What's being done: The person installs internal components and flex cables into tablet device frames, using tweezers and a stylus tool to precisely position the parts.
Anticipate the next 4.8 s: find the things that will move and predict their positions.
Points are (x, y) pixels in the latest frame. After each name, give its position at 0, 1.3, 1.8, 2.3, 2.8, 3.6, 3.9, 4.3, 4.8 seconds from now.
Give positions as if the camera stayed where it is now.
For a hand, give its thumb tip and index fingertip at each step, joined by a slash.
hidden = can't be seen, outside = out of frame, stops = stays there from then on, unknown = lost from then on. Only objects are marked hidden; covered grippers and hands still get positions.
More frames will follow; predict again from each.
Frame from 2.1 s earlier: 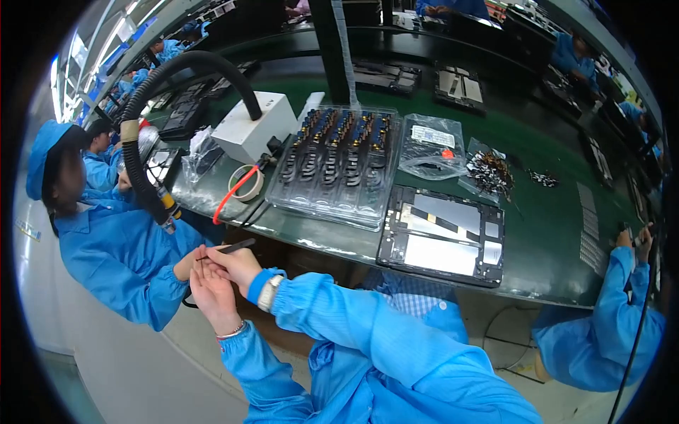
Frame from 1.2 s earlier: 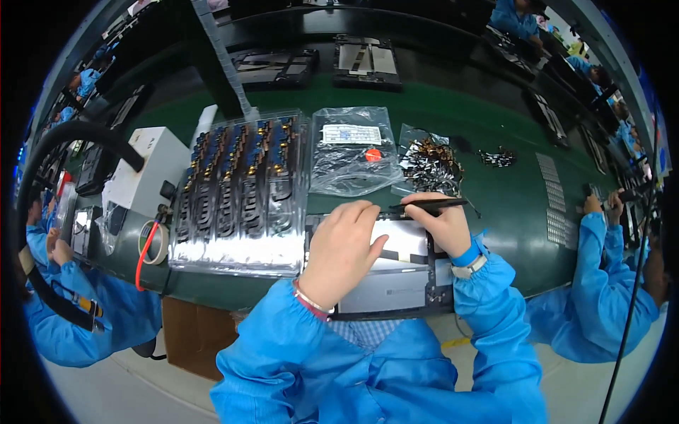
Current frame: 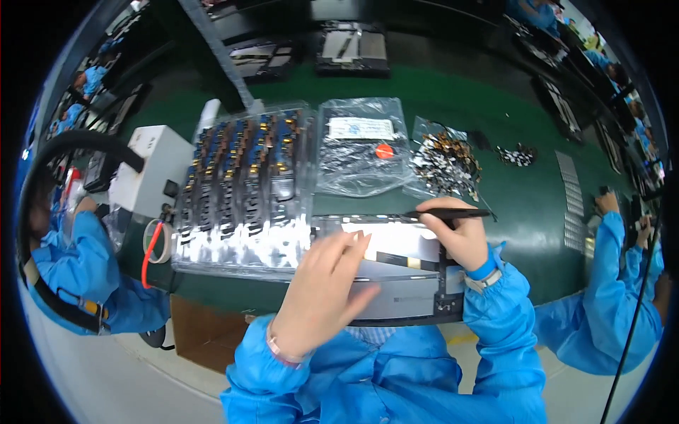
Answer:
black tweezers: (451, 213) hidden (421, 314) (400, 362) (372, 364) (361, 377) (371, 382) (405, 353) (416, 350)
small circuit board with black flex cable: hidden hidden (381, 337) (387, 323) (366, 324) (338, 357) (332, 358) (346, 347) (364, 330)
left hand: (362, 271)/(360, 223) (266, 129)/(264, 118) (356, 367)/(367, 365) (359, 346)/(371, 331) (340, 352)/(353, 335) (225, 336)/(222, 331) (316, 359)/(303, 340) (359, 352)/(359, 336) (363, 333)/(355, 324)
right hand: (423, 219)/(420, 209) (439, 347)/(431, 345) (372, 325)/(354, 314) (371, 347)/(372, 330) (357, 349)/(353, 334) (350, 372)/(329, 355) (353, 374)/(334, 358) (363, 355)/(357, 341) (367, 338)/(367, 329)

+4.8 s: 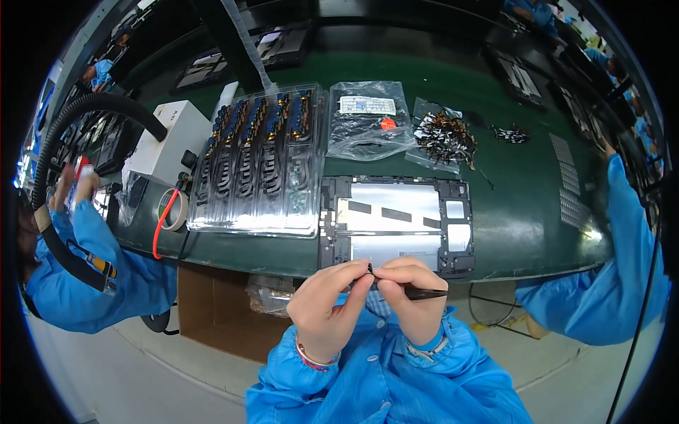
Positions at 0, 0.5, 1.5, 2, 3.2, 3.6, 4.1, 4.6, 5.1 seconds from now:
black tweezers: (422, 293) (413, 297) (429, 199) (405, 216) (476, 198) (472, 204) (429, 199) (422, 203) (422, 209)
black tablet frame with silver panel: (396, 226) (396, 226) (396, 226) (396, 226) (396, 226) (396, 226) (396, 226) (395, 241) (397, 254)
small circuit board with black flex cable: (371, 272) (365, 273) hidden hidden (448, 190) (447, 194) (415, 188) hidden hidden
left hand: (370, 277)/(362, 264) (355, 274)/(355, 263) (376, 184)/(396, 136) (374, 192)/(386, 144) (374, 221)/(401, 186) (383, 225)/(409, 196) (420, 282)/(428, 239) (385, 289)/(402, 298) (411, 301)/(420, 307)
right hand: (373, 284)/(374, 270) (367, 286)/(367, 273) (425, 184)/(421, 171) (420, 205)/(406, 185) (464, 194)/(463, 182) (465, 206)/(463, 184) (436, 196)/(417, 172) (429, 206)/(411, 194) (426, 216)/(412, 207)

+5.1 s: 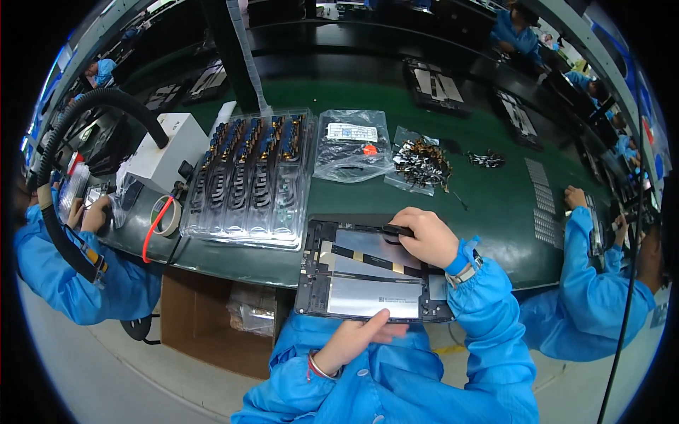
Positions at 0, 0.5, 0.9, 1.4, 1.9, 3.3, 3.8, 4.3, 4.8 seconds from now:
black tweezers: (398, 230) (392, 237) (387, 243) (381, 250) (446, 280) (405, 89) (454, 236) (501, 203) (500, 248)
black tablet frame with silver panel: (373, 270) (475, 259) (453, 255) (369, 262) (375, 255) (274, 70) stops
black tablet frame with silver panel: (435, 85) (435, 85) (435, 85) (435, 85) (435, 85) (435, 85) (379, 77) (406, 71) (410, 246)
left hand: (387, 313)/(396, 321) (444, 313)/(475, 264) (433, 313)/(476, 283) (398, 301)/(402, 287) (328, 315)/(305, 280) (351, 221)/(358, 196) (369, 92)/(374, 97) (384, 83)/(386, 83) (357, 273)/(335, 228)
right hand: (401, 236)/(388, 228) (480, 211)/(485, 182) (485, 223)/(494, 186) (400, 247)/(385, 217) (444, 278)/(457, 253) (391, 101)/(381, 92) (441, 222)/(436, 215) (489, 191)/(485, 181) (479, 254)/(468, 234)

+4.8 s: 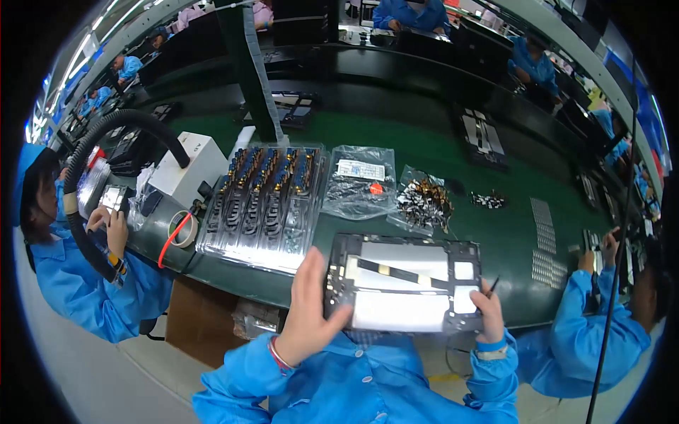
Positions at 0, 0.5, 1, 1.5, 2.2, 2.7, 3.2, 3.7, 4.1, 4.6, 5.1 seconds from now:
black tweezers: (492, 288) (476, 290) (396, 210) (406, 212) (167, 282) (178, 294) (296, 323) (413, 242) (417, 245) (476, 249) (493, 338)
black tablet frame with silver panel: (403, 283) (372, 273) stops
left hand: (352, 303)/(336, 262) (355, 317)/(357, 290) (373, 242)/(359, 219) (375, 246)/(362, 218) (157, 293)/(166, 276) (170, 304)/(179, 285) (198, 291)/(215, 277) (378, 254)/(378, 233) (374, 256)/(378, 226) (258, 271)/(260, 265) (276, 182)/(273, 177)
right hand: (471, 293)/(464, 272) (459, 268)/(449, 271) (379, 214)/(379, 204) (388, 216)/(387, 208) (160, 283)/(157, 281) (172, 291)/(167, 290) (261, 324)/(254, 314) (395, 243)/(395, 234) (398, 245)/(397, 235) (445, 257)/(442, 253) (472, 322)/(473, 316)

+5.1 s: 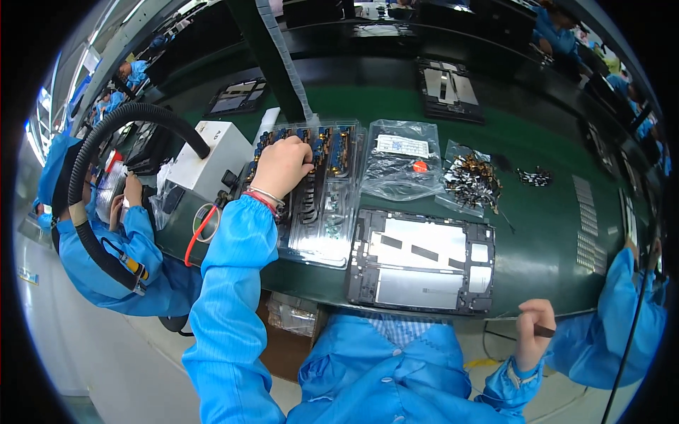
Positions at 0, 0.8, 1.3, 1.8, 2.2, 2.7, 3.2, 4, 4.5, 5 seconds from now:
black tweezers: (543, 331) (423, 265) (423, 314) (391, 335) (380, 337) (403, 336) (424, 356) (441, 362) (499, 344) (433, 248)
small circuit board with black flex cable: hidden (390, 304) (405, 276) (352, 306) (350, 313) (368, 329) (384, 334) (396, 341) (455, 324) (466, 283)
left hand: (309, 166)/(305, 159) (369, 324)/(382, 319) (385, 302)/(397, 285) (293, 301)/(293, 292) (245, 316)/(241, 320) (341, 326)/(339, 311) (375, 341)/(370, 331) (318, 218)/(318, 218) (324, 232)/(321, 215) (417, 234)/(428, 199)
right hand: (523, 312)/(524, 306) (392, 278)/(373, 279) (401, 308)/(396, 290) (374, 325)/(365, 313) (359, 334)/(351, 326) (373, 338)/(369, 327) (382, 339)/(388, 333) (399, 344)/(402, 338) (458, 325)/(462, 318) (443, 235)/(439, 225)

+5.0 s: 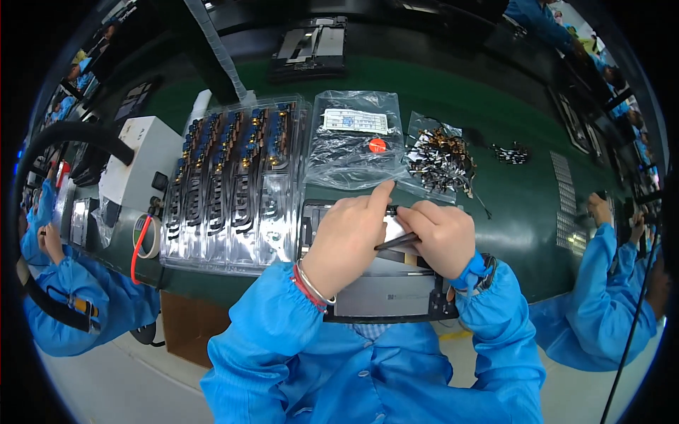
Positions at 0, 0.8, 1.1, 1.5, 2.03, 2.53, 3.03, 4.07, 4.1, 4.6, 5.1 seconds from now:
black tweezers: (397, 242) (468, 241) (484, 230) (470, 239) (446, 244) (401, 257) (404, 248) (410, 227) (411, 226) (465, 284) hidden
black tablet frame with silver panel: (380, 261) (380, 261) (380, 261) (380, 261) (380, 261) (380, 280) (514, 327) (386, 264) (385, 261) (381, 260) (432, 69)
small circuit board with black flex cable: (440, 289) (447, 223) (446, 219) (438, 224) (421, 221) hidden hidden hidden hidden hidden hidden
left hand: (377, 225)/(388, 183) (379, 234)/(405, 201) (374, 246)/(397, 216) (389, 263)/(410, 233) (397, 357)/(409, 305) (373, 331)/(387, 322) (466, 371)/(509, 363) (400, 304)/(404, 285) (395, 303)/(401, 284) (307, 315)/(287, 292) (218, 233)/(215, 190)
right hand: (409, 225)/(403, 214) (466, 235)/(466, 218) (465, 227)/(466, 214) (460, 229)/(462, 212) (457, 238)/(439, 212) (413, 254)/(396, 229) (496, 232)/(498, 188) (430, 232)/(410, 207) (425, 233)/(407, 208) (454, 288)/(464, 263) (503, 107)/(499, 106)

